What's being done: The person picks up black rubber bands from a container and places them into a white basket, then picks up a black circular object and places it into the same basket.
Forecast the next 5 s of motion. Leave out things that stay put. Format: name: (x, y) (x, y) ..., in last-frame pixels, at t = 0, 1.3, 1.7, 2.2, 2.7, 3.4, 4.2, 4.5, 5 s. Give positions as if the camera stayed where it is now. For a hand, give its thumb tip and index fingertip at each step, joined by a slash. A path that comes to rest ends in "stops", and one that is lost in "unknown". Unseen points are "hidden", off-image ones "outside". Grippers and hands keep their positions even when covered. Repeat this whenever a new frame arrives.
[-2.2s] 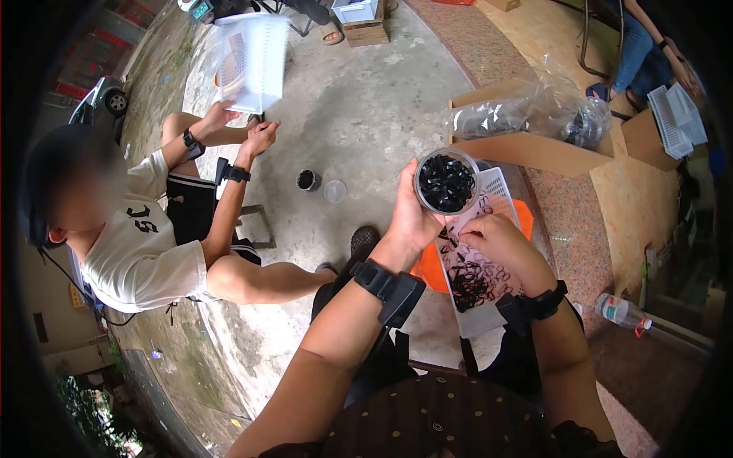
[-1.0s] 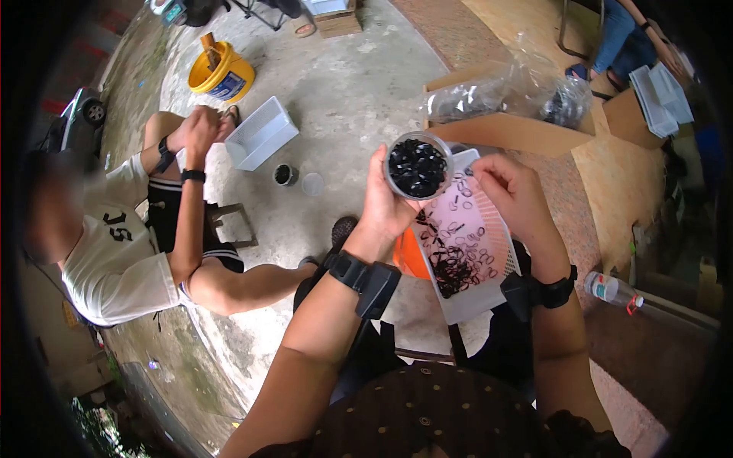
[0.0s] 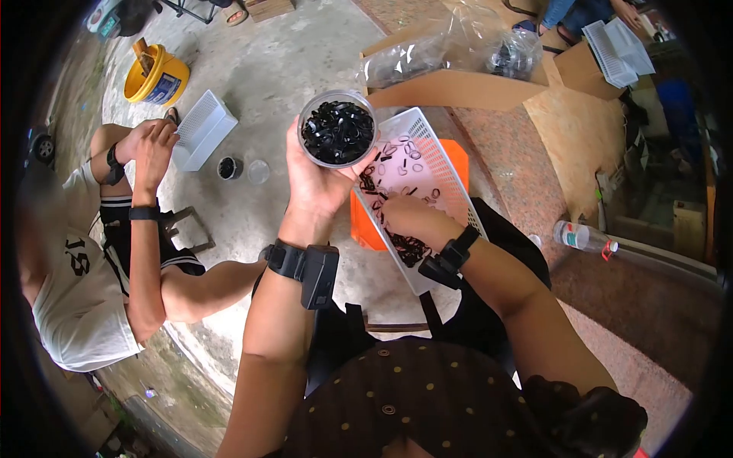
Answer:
clear round plastic container of black rubber bands: (338, 131) (365, 137) (317, 125) (326, 128) (340, 126) (357, 132) (359, 133) (346, 128) (342, 128)
small black rubber band: hidden hidden hidden hidden (392, 156) (410, 125) hidden hidden hidden
left hand: (298, 117)/(344, 105) (321, 116)/(367, 109) (280, 119)/(333, 105) (284, 116)/(330, 102) (299, 114)/(343, 102) (314, 113)/(359, 106) (314, 113)/(358, 106) (300, 114)/(345, 102) (294, 114)/(340, 100)
right hand: (389, 217)/(389, 215) (408, 133)/(399, 118) (404, 140)/(402, 126) (391, 184)/(388, 179) (398, 162)/(393, 152) (419, 123)/(411, 117) (415, 118)/(408, 110) (403, 180)/(402, 172) (404, 179)/(400, 172)

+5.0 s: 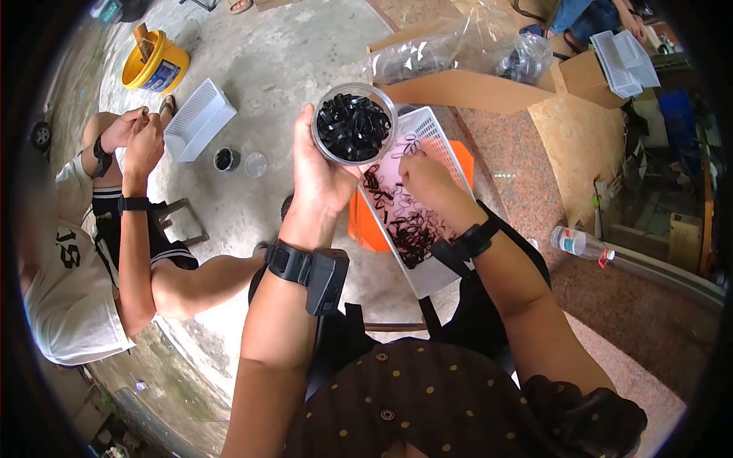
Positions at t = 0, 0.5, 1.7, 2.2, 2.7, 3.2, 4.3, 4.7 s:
clear round plastic container of black rubber bands: (354, 125) (357, 125) (361, 126) (343, 124) (346, 124) (372, 132) (354, 127) (365, 127)
left hand: (304, 107)/(353, 96) (309, 107)/(357, 97) (319, 108)/(370, 101) (299, 109)/(347, 97) (302, 108)/(350, 97) (325, 108)/(373, 102) (301, 111)/(352, 99) (316, 106)/(364, 100)
right hand: (410, 179)/(405, 173) (409, 194)/(410, 192) (434, 117)/(426, 104) (383, 200)/(386, 200) (399, 173)/(394, 169) (424, 125)/(417, 113) (387, 190)/(383, 186) (396, 180)/(396, 177)

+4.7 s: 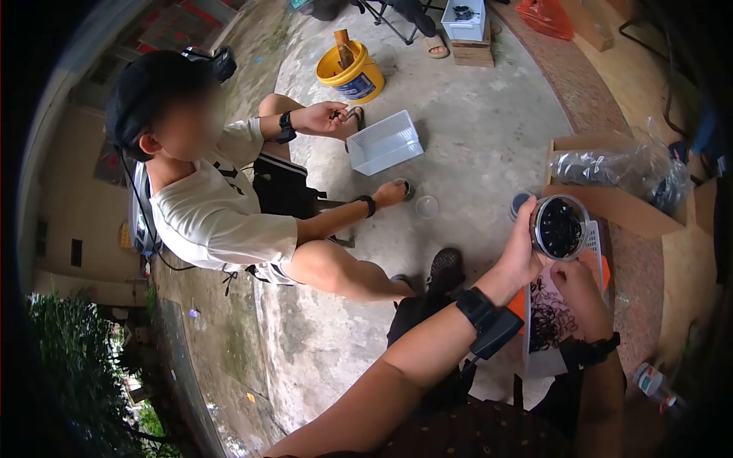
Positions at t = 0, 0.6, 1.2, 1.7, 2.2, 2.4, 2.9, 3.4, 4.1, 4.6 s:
clear round plastic container of black rubber bands: (559, 228) (558, 226) (558, 229) (563, 233) (569, 239) (569, 239) (557, 227) (555, 236) stops
right hand: (555, 275)/(556, 272) (582, 267)/(583, 263) (598, 257)/(598, 259) (599, 256)/(599, 257) (581, 258)/(582, 251) (580, 255)/(580, 246) (572, 263)/(573, 255) (527, 311)/(530, 303) (567, 285)/(566, 281) (599, 266)/(599, 247)

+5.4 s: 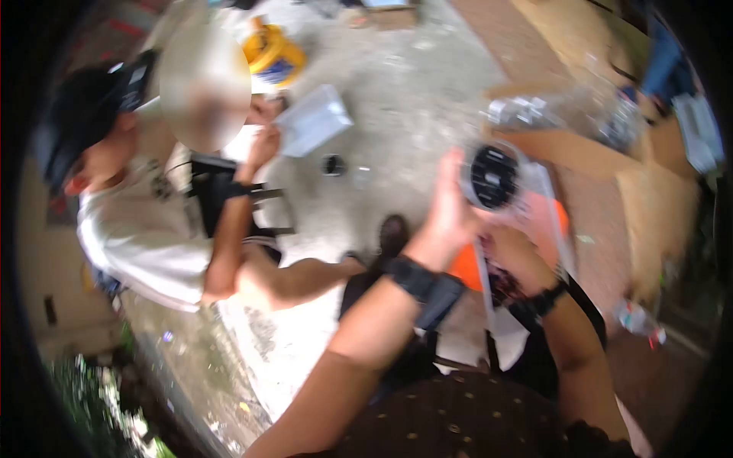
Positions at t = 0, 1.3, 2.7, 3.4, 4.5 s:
right hand: (484, 241)/(483, 236) (536, 227)/(535, 213) (497, 248)/(499, 242) (522, 228)/(519, 220) (515, 212)/(517, 205)

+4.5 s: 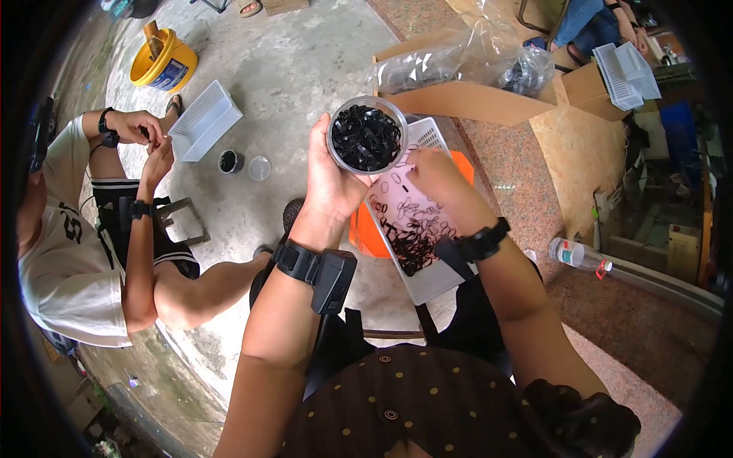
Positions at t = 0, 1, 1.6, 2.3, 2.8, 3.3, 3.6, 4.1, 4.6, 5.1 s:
clear round plastic container of black rubber bands: (366, 136) (381, 142) (352, 134) (324, 180) (296, 220) (348, 233) (379, 263) (408, 219) (400, 204) (386, 198)
left hand: (323, 114)/(369, 107) (337, 117)/(383, 113) (306, 117)/(352, 106) (276, 158)/(328, 153) (255, 206)/(301, 192) (304, 211)/(351, 200) (335, 238)/(386, 232) (384, 190)/(421, 198) (376, 175)/(413, 183) (368, 190)/(373, 178)
right hand: (411, 171)/(412, 163) (417, 145)/(412, 130) (389, 201)/(390, 190) (399, 217)/(404, 215) (482, 167)/(473, 152) (450, 270)/(445, 254) (433, 299)/(429, 274) (448, 252)/(447, 226) (441, 229)/(425, 198) (430, 207)/(420, 175)

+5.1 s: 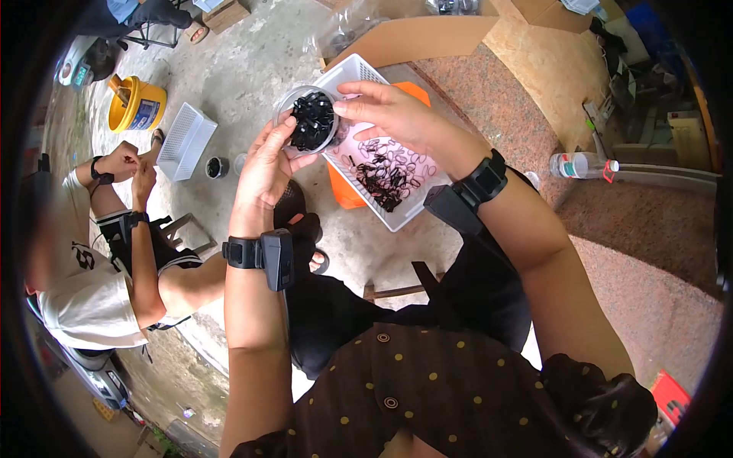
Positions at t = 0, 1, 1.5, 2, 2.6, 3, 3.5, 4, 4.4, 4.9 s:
clear round plastic container of black rubber bands: (308, 120) (293, 103) (324, 94) (308, 84) (282, 86) (282, 88) (312, 84) (295, 87) stops
small black rubber band: hidden hidden hidden hidden hidden (341, 106) (327, 69) hidden hidden hidden
left hand: (284, 116)/(298, 112) (274, 97)/(274, 99) (307, 85)/(303, 90) (287, 78)/(289, 84) (258, 83)/(264, 89) (262, 83)/(259, 92) (292, 77)/(296, 82) (271, 82)/(283, 84) (289, 92)/(276, 90) (288, 93)/(280, 89)
right hand: (339, 108)/(340, 95) (355, 157)/(356, 155) (348, 78)/(348, 80) (352, 75)/(352, 73) (360, 170)/(361, 169) (346, 111)/(347, 110) (331, 70)/(330, 72) (360, 133)/(363, 130) (362, 161)/(364, 160) (345, 113)/(348, 112)

